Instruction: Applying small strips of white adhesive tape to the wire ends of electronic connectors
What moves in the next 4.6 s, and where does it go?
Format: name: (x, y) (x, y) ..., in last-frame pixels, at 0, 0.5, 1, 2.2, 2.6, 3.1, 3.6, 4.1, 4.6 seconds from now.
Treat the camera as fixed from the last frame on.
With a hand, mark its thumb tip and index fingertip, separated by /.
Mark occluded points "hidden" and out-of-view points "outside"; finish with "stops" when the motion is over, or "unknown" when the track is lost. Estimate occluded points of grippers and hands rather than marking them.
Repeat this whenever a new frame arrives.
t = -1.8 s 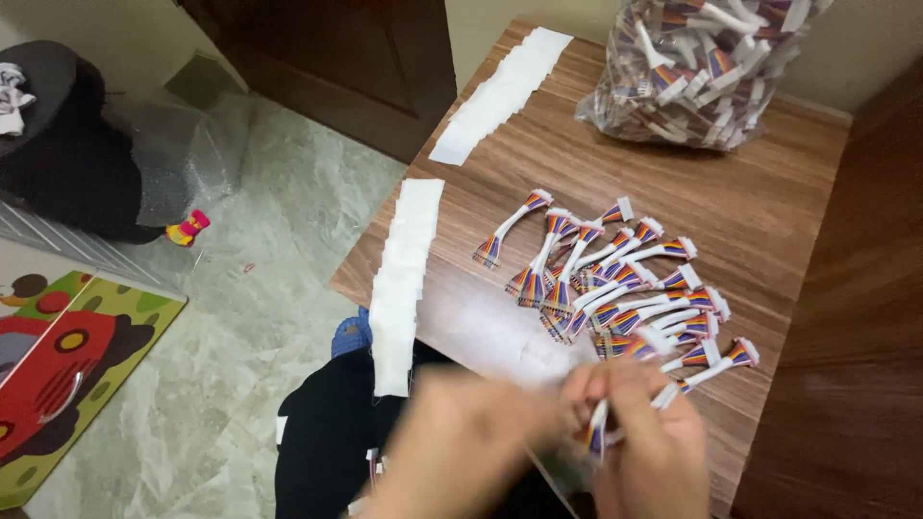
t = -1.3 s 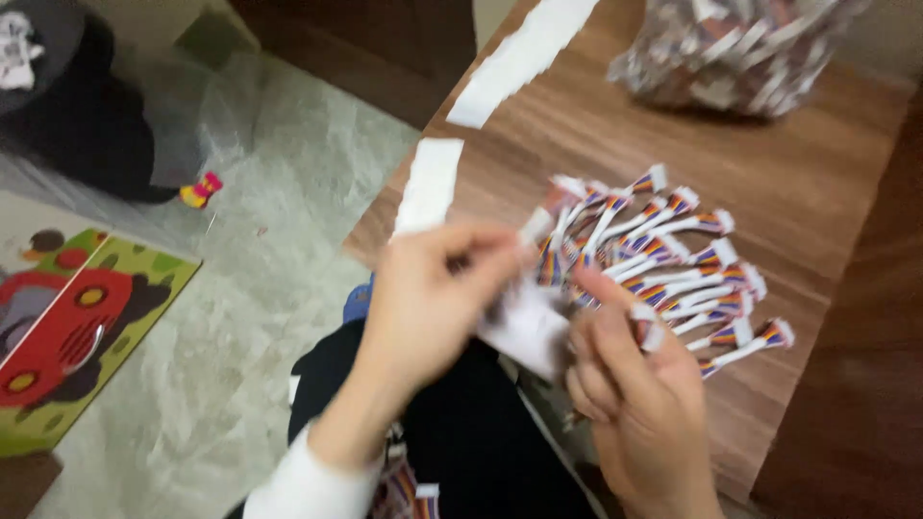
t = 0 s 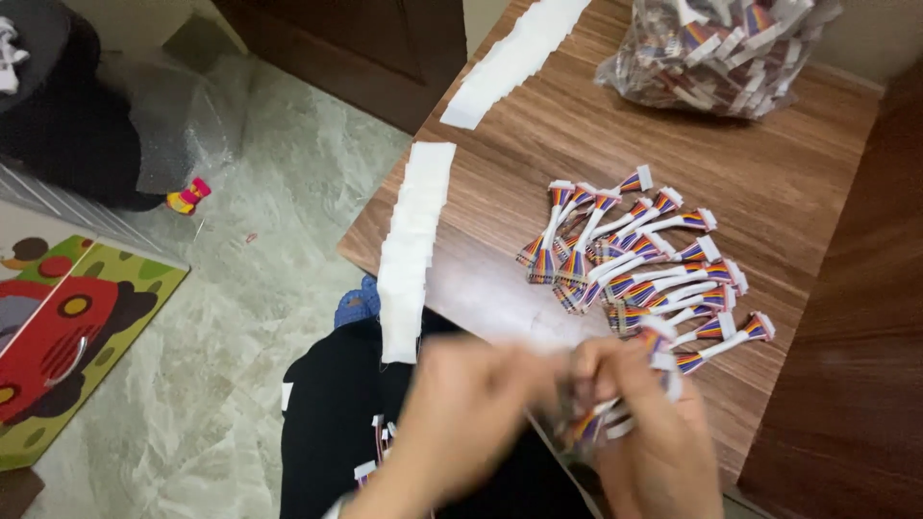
bunch of rainbow wire connectors: (627, 396) (641, 358) (606, 430) (686, 401) (666, 382) (625, 413) (659, 456) (626, 447) (654, 426)
taped rainbow wire connector: (551, 231) (543, 236) (553, 393) (664, 393) hidden hidden hidden hidden hidden
taped rainbow wire connector: (560, 221) (560, 221) (560, 221) (560, 221) (511, 202) (550, 377) (588, 442) (553, 411) (614, 406)
left hand: (545, 363)/(536, 384) (525, 276)/(532, 268) (546, 448)/(545, 434) (505, 320)/(513, 318) (504, 223)/(496, 226) (532, 416)/(549, 391) (582, 493)/(574, 492) (535, 465)/(545, 454) (565, 446)/(568, 432)
right hand: (631, 348)/(602, 389) (624, 315)/(587, 289) (561, 401)/(529, 402) (679, 356)/(645, 373) (663, 333)/(614, 357) (567, 396)/(547, 330) (592, 417)/(565, 400) (582, 414)/(552, 379) (631, 370)/(596, 379)

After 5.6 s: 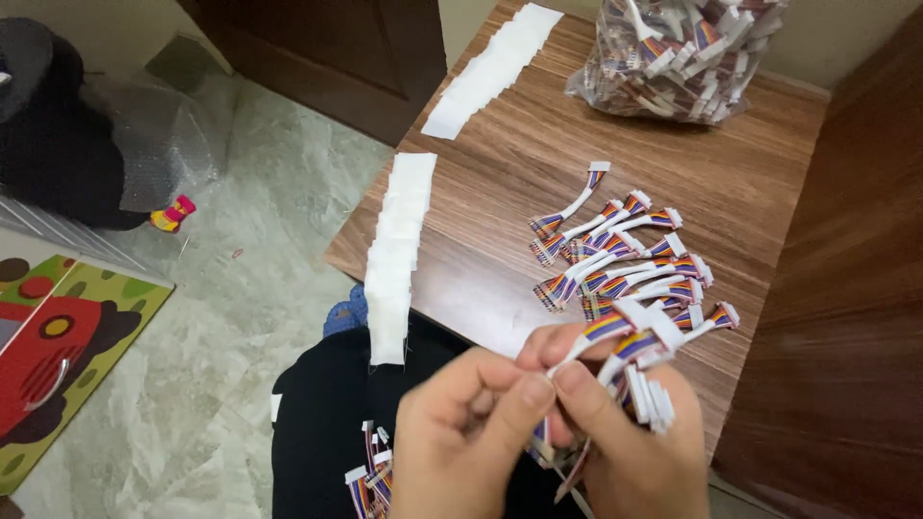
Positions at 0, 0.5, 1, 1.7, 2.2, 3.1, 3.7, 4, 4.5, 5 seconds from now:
bunch of rainbow wire connectors: (623, 396) (630, 417) (616, 408) (688, 364) (670, 351) (647, 400) (659, 411) (659, 408) (628, 406) (657, 431)
taped rainbow wire connector: (564, 362) (570, 399) (548, 402) (658, 367) hidden hidden hidden hidden hidden hidden
taped rainbow wire connector: (577, 205) (577, 205) (577, 205) (577, 205) (556, 194) (573, 385) (587, 422) (591, 422) (559, 415) (585, 441)
left hand: (542, 392)/(545, 400) (557, 453)/(553, 466) (525, 432)/(535, 446) (557, 288)/(549, 302) (548, 202)/(534, 201) (550, 426)/(553, 439) (594, 473)/(581, 455) (612, 459)/(583, 468) (549, 461)/(548, 466) (581, 455)/(559, 491)
right hand: (566, 378)/(548, 352) (574, 401)/(566, 405) (561, 413)/(542, 391) (682, 330)/(655, 337) (638, 311)/(614, 285) (578, 407)/(558, 366) (603, 398)/(590, 393) (607, 390)/(586, 406) (634, 391)/(577, 387) (595, 410)/(574, 444)

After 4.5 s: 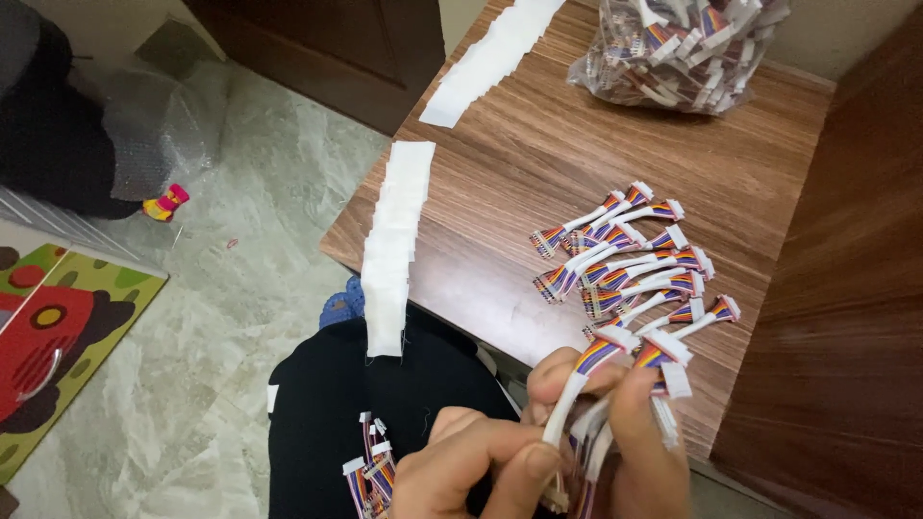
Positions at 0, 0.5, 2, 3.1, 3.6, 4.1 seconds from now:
bunch of rainbow wire connectors: (635, 401) (663, 425) (635, 358) (646, 377) (643, 404) (639, 403)
taped rainbow wire connector: (564, 409) (588, 436) hidden hidden hidden hidden
taped rainbow wire connector: (580, 221) (580, 221) (551, 315) (562, 373) (551, 394) (582, 406)
left hand: (552, 456)/(552, 461) (584, 449)/(562, 485) (536, 306)/(553, 326) (531, 364)/(570, 400) (547, 416)/(558, 419) (575, 442)/(588, 422)
right hand: (641, 385)/(582, 381) (600, 404)/(577, 439) (594, 301)/(566, 278) (588, 365)/(563, 357) (576, 394)/(559, 380) (589, 416)/(574, 395)

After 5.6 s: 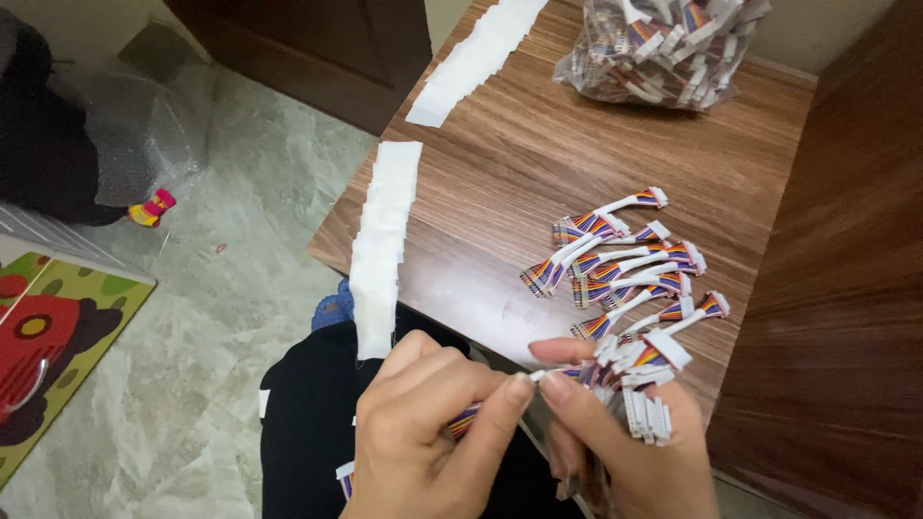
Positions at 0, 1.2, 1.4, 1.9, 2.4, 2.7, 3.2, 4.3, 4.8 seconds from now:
bunch of rainbow wire connectors: (627, 396) (696, 367) (680, 345) (659, 373) (644, 385) (627, 391) (672, 371) (667, 373) (640, 384)
taped rainbow wire connector: (568, 252) (561, 242) (590, 303) (555, 371) (554, 395) (564, 399) hidden hidden hidden
taped rainbow wire connector: (577, 257) (577, 257) (577, 257) (577, 257) (577, 257) (577, 257) (568, 246) (587, 381) (565, 386)
left hand: (521, 392)/(517, 412) (565, 251)/(557, 241) (574, 317)/(583, 314) (563, 391)/(567, 405) (565, 392)/(568, 405) (554, 400)/(554, 437) (549, 266)/(539, 256) (573, 419)/(591, 380) (565, 394)/(565, 396)
right hand: (557, 389)/(541, 359) (675, 318)/(641, 281) (659, 307)/(626, 264) (598, 353)/(597, 355) (608, 374)/(563, 337) (598, 371)/(556, 351) (653, 335)/(621, 325) (638, 362)/(612, 340) (599, 389)/(573, 363)

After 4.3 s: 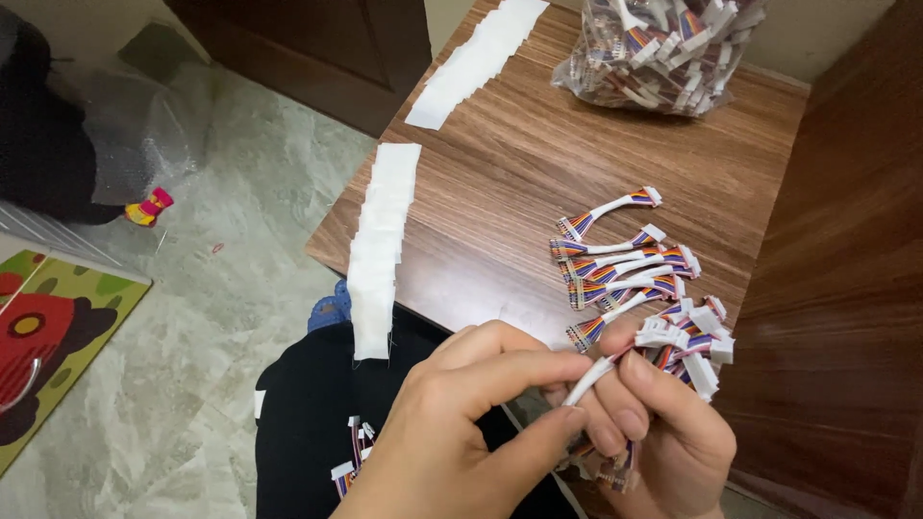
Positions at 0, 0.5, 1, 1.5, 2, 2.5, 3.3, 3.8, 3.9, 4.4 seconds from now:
bunch of rainbow wire connectors: (666, 375) (639, 385) (646, 385) (682, 375) (672, 340) (647, 386) (641, 392) (642, 386) (646, 390) (678, 382)
taped rainbow wire connector: (587, 382) (564, 388) (569, 382) hidden hidden hidden hidden hidden hidden hidden
taped rainbow wire connector: (609, 206) (609, 206) (609, 206) (612, 204) (570, 341) (546, 411) (540, 417) (564, 405) (580, 405) hidden
taped rainbow wire connector: (610, 248) (610, 248) (610, 248) (610, 248) (610, 248) (610, 248) (610, 248) (610, 248) (610, 248) (570, 232)
left hand: (573, 419)/(592, 380) (566, 395)/(566, 396) (556, 406)/(564, 398) (600, 220)/(590, 202) (545, 359)/(574, 351) (524, 416)/(523, 451) (519, 390)/(524, 452) (534, 424)/(542, 431) (541, 406)/(548, 411) (528, 236)/(524, 231)
right hand: (638, 363)/(612, 341) (598, 390)/(573, 364) (604, 369)/(569, 343) (646, 343)/(619, 354) (627, 320)/(619, 267) (560, 381)/(568, 366) (569, 390)/(573, 367) (596, 375)/(584, 339) (613, 366)/(603, 348) (626, 348)/(619, 337)

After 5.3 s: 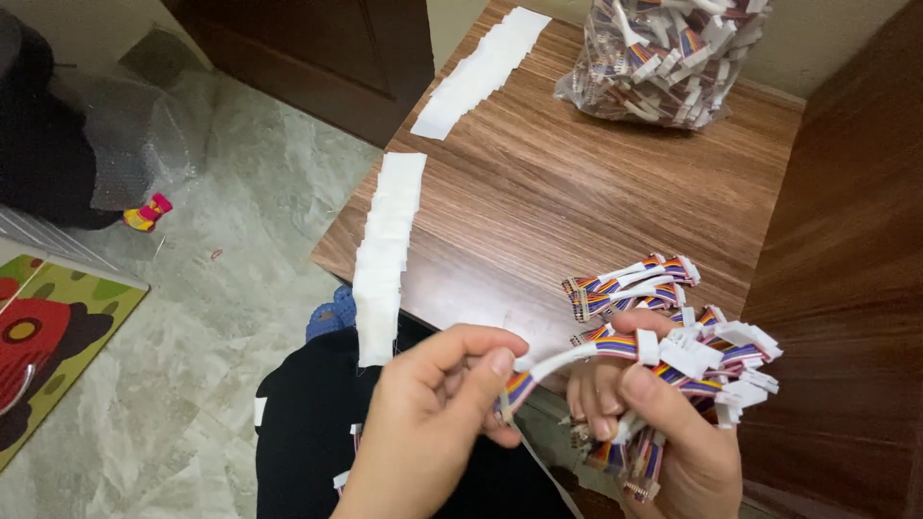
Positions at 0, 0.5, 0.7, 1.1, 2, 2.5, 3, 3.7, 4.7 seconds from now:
bunch of rainbow wire connectors: (685, 396) (689, 401) (686, 401) (687, 403) (668, 431) (658, 417) (653, 407) (667, 363) (676, 418)
taped rainbow wire connector: (562, 359) (584, 410) (564, 394) (567, 404) (556, 425) (549, 408) hidden hidden hidden
taped rainbow wire connector: (620, 272) (620, 272) (620, 272) (620, 272) (620, 272) (620, 272) (620, 272) (540, 261) (555, 400)
left hand: (510, 369)/(528, 356) (567, 447)/(584, 442) (551, 431)/(568, 427) (556, 434)/(572, 425) (549, 437)/(553, 460) (524, 419)/(546, 451) (563, 330)/(555, 343) (534, 273)/(528, 278) (553, 401)/(546, 438)
right hand: (631, 379)/(615, 317) (619, 396)/(611, 352) (642, 380)/(615, 318) (606, 386)/(605, 360) (588, 424)/(586, 427) (600, 396)/(584, 394) (594, 397)/(580, 389) (640, 325)/(635, 295) (601, 411)/(587, 404)

